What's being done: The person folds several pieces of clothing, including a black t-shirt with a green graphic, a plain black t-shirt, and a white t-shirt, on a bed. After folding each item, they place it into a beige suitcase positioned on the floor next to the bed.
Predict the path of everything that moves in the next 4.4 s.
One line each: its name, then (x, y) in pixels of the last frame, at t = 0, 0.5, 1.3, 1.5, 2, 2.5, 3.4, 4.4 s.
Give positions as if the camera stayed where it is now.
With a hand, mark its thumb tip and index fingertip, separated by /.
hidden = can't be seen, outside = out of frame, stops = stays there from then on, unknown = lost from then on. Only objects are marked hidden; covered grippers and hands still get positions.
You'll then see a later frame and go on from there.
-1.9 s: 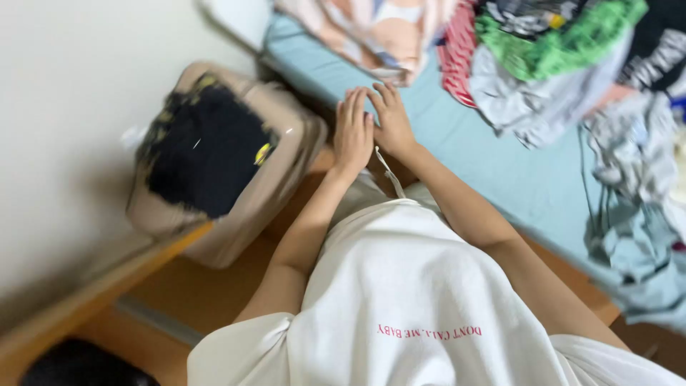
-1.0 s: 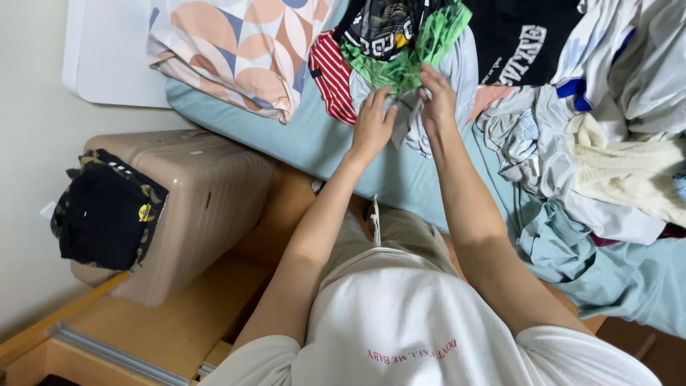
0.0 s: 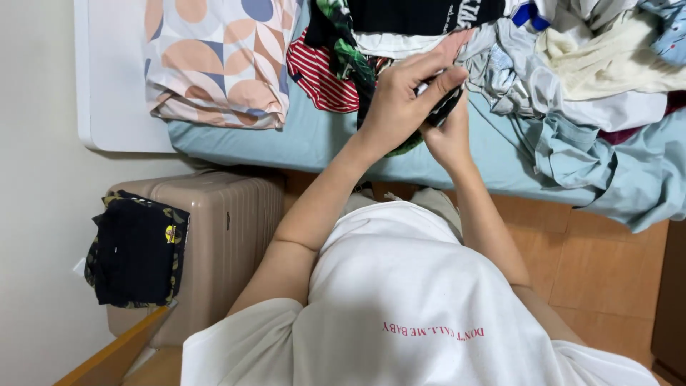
black jersey with green flame graphic: (402, 91) (496, 80) (459, 104) (484, 121) (452, 115) (486, 102) (456, 137) (461, 124)
left hand: (458, 78)/(454, 65) (440, 113)/(434, 91) (447, 72)/(409, 40) (479, 115)/(470, 80) (401, 74)/(413, 50) (429, 113)/(432, 76) (451, 93)/(451, 84) (483, 67)/(462, 52)
right hand: (415, 111)/(438, 74) (546, 28)/(545, 10) (514, 84)/(502, 90) (532, 76)/(514, 79) (500, 97)/(494, 91) (560, 57)/(551, 59) (504, 94)/(495, 98) (485, 92)/(479, 88)

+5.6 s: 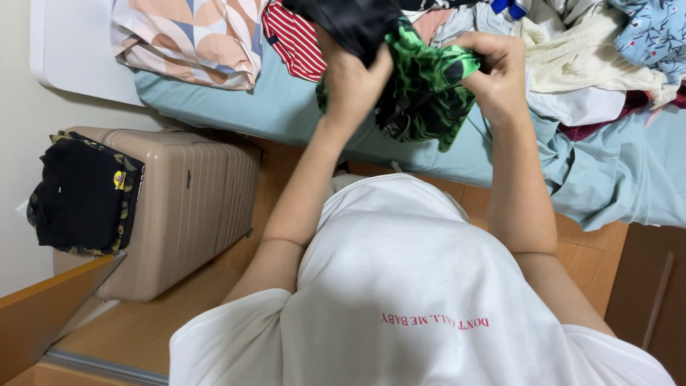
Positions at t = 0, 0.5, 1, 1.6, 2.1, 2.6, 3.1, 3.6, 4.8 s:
black jersey with green flame graphic: (402, 70) (392, 67) (386, 61) (394, 76) (424, 51) (383, 82) (359, 98) (367, 93) (386, 79)
left hand: (389, 52)/(356, 14) (345, 29)/(326, 15) (373, 19)/(354, 2) (337, 101)/(319, 107) (275, 12)/outside (341, 31)/(361, 19) (303, 37)/(350, 40) (294, 49)/(363, 67) (211, 22)/(253, 12)
right hand: (455, 64)/(447, 52) (447, 76)/(455, 63) (447, 39)/(470, 24) (416, 122)/(419, 126) (572, 79)/(561, 65) (474, 84)/(468, 81) (412, 102)/(384, 117) (401, 80)/(372, 77) (575, 83)/(517, 62)

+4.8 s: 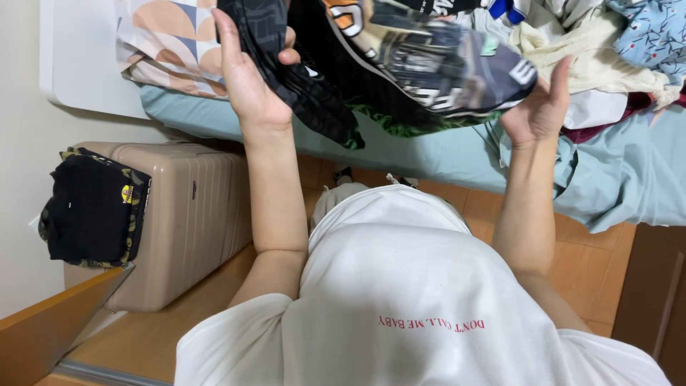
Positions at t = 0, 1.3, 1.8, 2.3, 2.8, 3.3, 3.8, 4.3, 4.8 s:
black jersey with green flame graphic: (386, 66) (379, 59) (410, 41) (408, 12) (376, 89) (380, 90) (379, 96) (378, 89) (384, 99)
left hand: (213, 13)/(253, 2) (234, 12)/(244, 18) outside (221, 24)/(220, 14) (287, 124)/(287, 125) (305, 85)/(284, 100) (331, 124)/(324, 123) (317, 108)/(331, 124) (288, 113)/(304, 112)
right hand: (578, 64)/(518, 46) (501, 67)/(518, 65) unknown

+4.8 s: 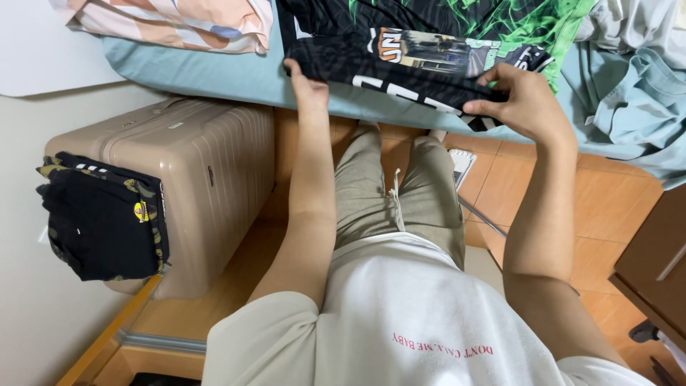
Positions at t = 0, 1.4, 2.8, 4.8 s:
black jersey with green flame graphic: (423, 51) (426, 57) (413, 63) (398, 43)
left hand: (288, 58)/(308, 49) (311, 56)/(325, 70) (353, 69)/(343, 58) (394, 22)/outside
right hand: (467, 108)/(485, 85) (475, 91)/(469, 103) (442, 81)/(458, 66) (500, 12)/outside

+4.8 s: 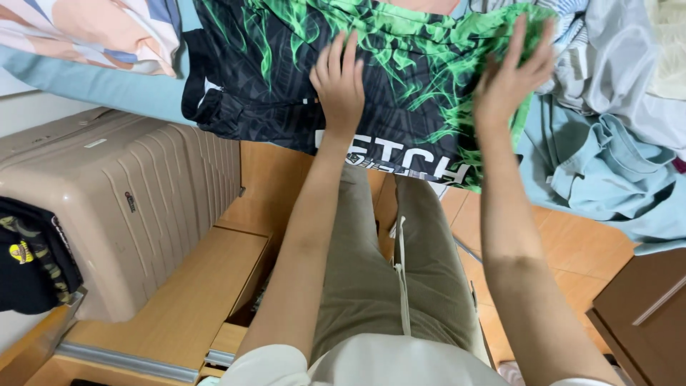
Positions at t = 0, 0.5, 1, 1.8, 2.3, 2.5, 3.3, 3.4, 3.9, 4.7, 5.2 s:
black jersey with green flame graphic: (370, 86) (357, 57) (355, 67) (308, 95) (275, 85) (284, 84) (349, 97) (353, 97) (365, 101) (369, 105) (371, 105)
right hand: (490, 57)/(518, 21) outside (509, 66)/(502, 64) (281, 29)/(281, 3) (278, 17)/(272, 2) (320, 57)/(309, 56) (418, 122)/(424, 107) (447, 127)/(443, 116) (440, 144)/(455, 113) (466, 142)/(486, 133) (501, 129)/(522, 111)

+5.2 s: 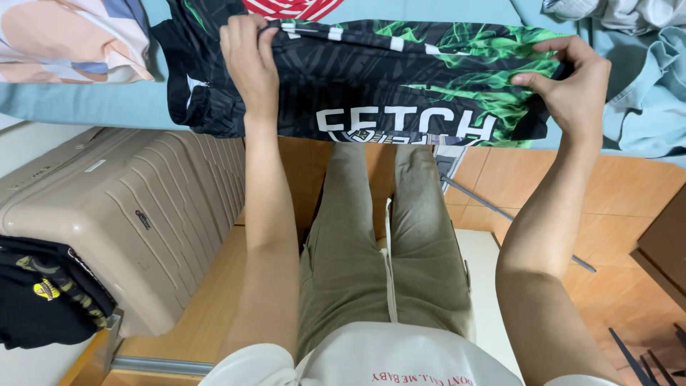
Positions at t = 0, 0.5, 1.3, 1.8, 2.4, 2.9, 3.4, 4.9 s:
black jersey with green flame graphic: (367, 80) (375, 80) (391, 74) (391, 91) (321, 101) (270, 62) (286, 63) (447, 32)
left hand: (283, 30)/(274, 27) (374, 73)/(360, 42) (531, 145)/(547, 114) (543, 147)/(564, 127) (312, 155)/(303, 149) (243, 94)/(213, 79) (368, 49)/outside outside
right hand: (514, 84)/(537, 59) (407, 78)/(415, 39) (570, 75)/(587, 62) (604, 76)/(622, 67) (295, 84)/(297, 50) (263, 81)/(249, 49) (350, 100)/(374, 91) (492, 35)/(534, 23)

